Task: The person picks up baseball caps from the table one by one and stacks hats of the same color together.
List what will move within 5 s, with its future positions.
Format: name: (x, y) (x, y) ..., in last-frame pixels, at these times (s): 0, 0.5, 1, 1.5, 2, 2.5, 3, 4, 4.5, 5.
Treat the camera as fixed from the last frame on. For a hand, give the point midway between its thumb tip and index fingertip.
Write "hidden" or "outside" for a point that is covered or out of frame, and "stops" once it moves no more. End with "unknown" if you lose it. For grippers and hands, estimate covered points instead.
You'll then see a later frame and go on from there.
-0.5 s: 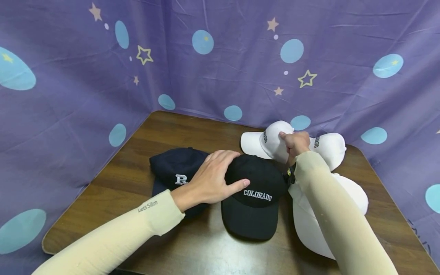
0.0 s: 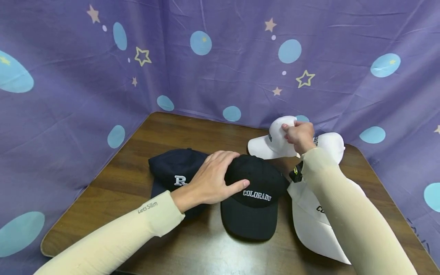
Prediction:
white Colorado baseball cap: (276, 140) (289, 132) (302, 133) (316, 142) (325, 149) (332, 157) (337, 167) (344, 199) (332, 214) (330, 215)
left hand: (239, 168) (248, 171) (251, 174) (252, 175) (257, 176) (262, 177) (269, 181) unknown
right hand: (281, 124) (293, 116) (312, 115) (335, 123) (350, 131) (363, 141) (373, 148) (374, 176) (353, 187) (345, 187)

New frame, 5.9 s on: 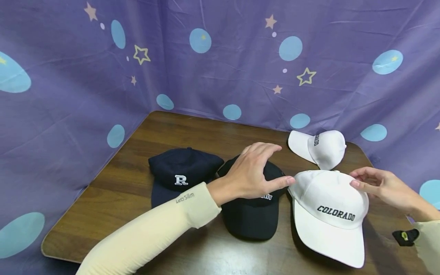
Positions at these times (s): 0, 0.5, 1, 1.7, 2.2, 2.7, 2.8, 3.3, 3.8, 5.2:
white Colorado baseball cap: (320, 147) (320, 147) (320, 147) (320, 147) (320, 147) (319, 148) (319, 148) (319, 148) (323, 150) (343, 136)
left hand: (282, 164) (275, 160) (269, 161) (259, 158) (255, 160) (251, 161) (250, 160) (248, 163) (243, 165) (233, 164)
right hand: (346, 179) (345, 162) (343, 149) (344, 145) (342, 149) unknown

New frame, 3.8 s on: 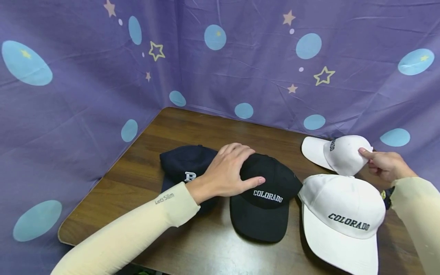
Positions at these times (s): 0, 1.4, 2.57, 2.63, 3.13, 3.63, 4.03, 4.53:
white Colorado baseball cap: (340, 154) (363, 140) (366, 144) (365, 147) (365, 173) (358, 199) (354, 220) (349, 219)
left hand: (254, 166) (244, 164) stops
right hand: (358, 153) (386, 129) (411, 127) (411, 129) (401, 143) unknown

